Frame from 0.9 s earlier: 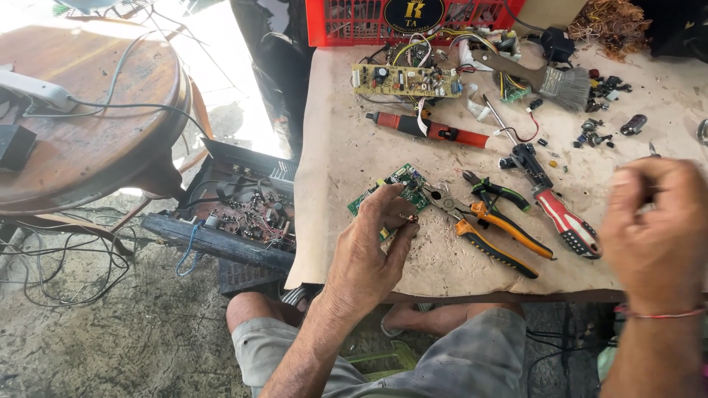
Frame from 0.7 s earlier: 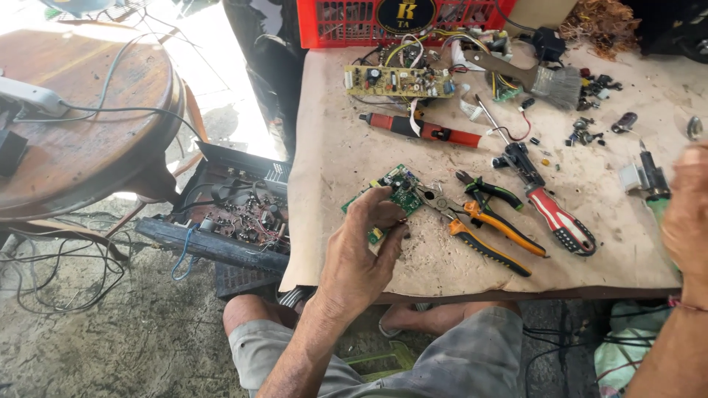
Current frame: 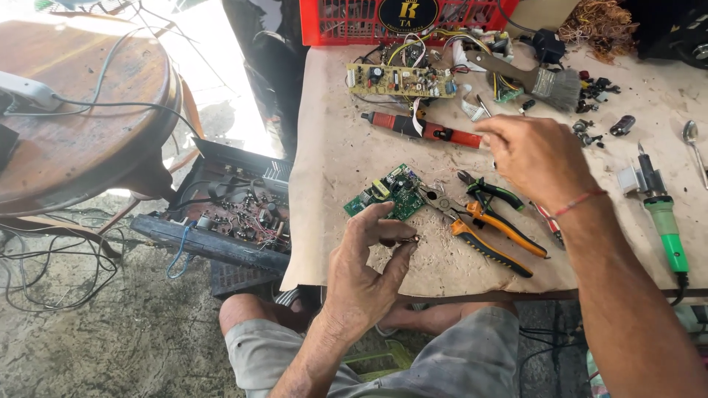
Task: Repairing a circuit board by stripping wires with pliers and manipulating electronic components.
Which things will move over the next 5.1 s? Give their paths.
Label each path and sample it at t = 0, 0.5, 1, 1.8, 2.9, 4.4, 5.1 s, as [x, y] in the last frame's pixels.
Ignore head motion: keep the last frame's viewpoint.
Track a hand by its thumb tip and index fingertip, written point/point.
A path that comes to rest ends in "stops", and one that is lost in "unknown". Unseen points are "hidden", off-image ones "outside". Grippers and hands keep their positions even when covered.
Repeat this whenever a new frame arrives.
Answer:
small copper wire coil component: [416, 238] [449, 247] [455, 257] [469, 256] [453, 255] [449, 263] [452, 265]
left hand: [409, 245]/[389, 208] [440, 252]/[413, 210] [444, 254]/[432, 215] [454, 264]/[441, 235] [439, 257]/[442, 242] [433, 256]/[446, 256] [433, 260]/[450, 260]
right hand: [483, 142]/[476, 129] [462, 257]/[455, 235] [470, 260]/[463, 253] [497, 243]/[494, 251] [467, 256]/[462, 252] [464, 267]/[460, 259] [472, 262]/[466, 258]

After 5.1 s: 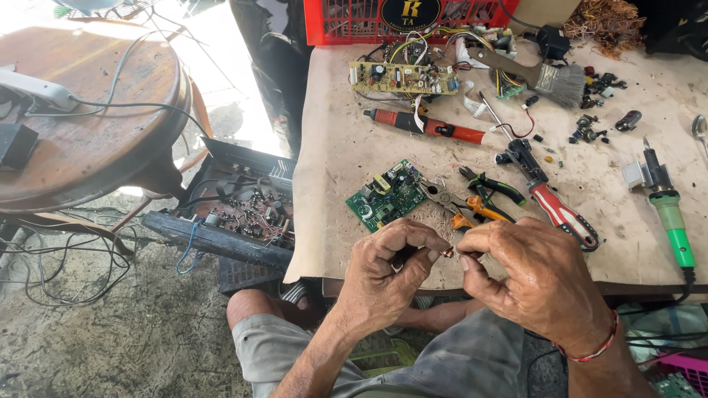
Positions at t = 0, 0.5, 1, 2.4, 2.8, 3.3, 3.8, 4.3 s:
small copper wire coil component: [448, 253] [451, 256] [446, 250] [435, 234] [432, 233] [431, 235] [437, 233] [425, 230]
left hand: [429, 248]/[446, 249] [430, 255]/[450, 252] [427, 252]/[439, 246] [426, 243]/[424, 241] [426, 242]/[420, 240] [424, 243]/[422, 239] [426, 244]/[424, 239] [411, 235]/[412, 238]
right hand: [468, 251]/[462, 246] [469, 248]/[460, 252] [480, 244]/[468, 254] [476, 227]/[489, 231] [495, 231]/[497, 230] [496, 235]/[488, 209] [469, 249]/[469, 245] [507, 218]/[509, 222]

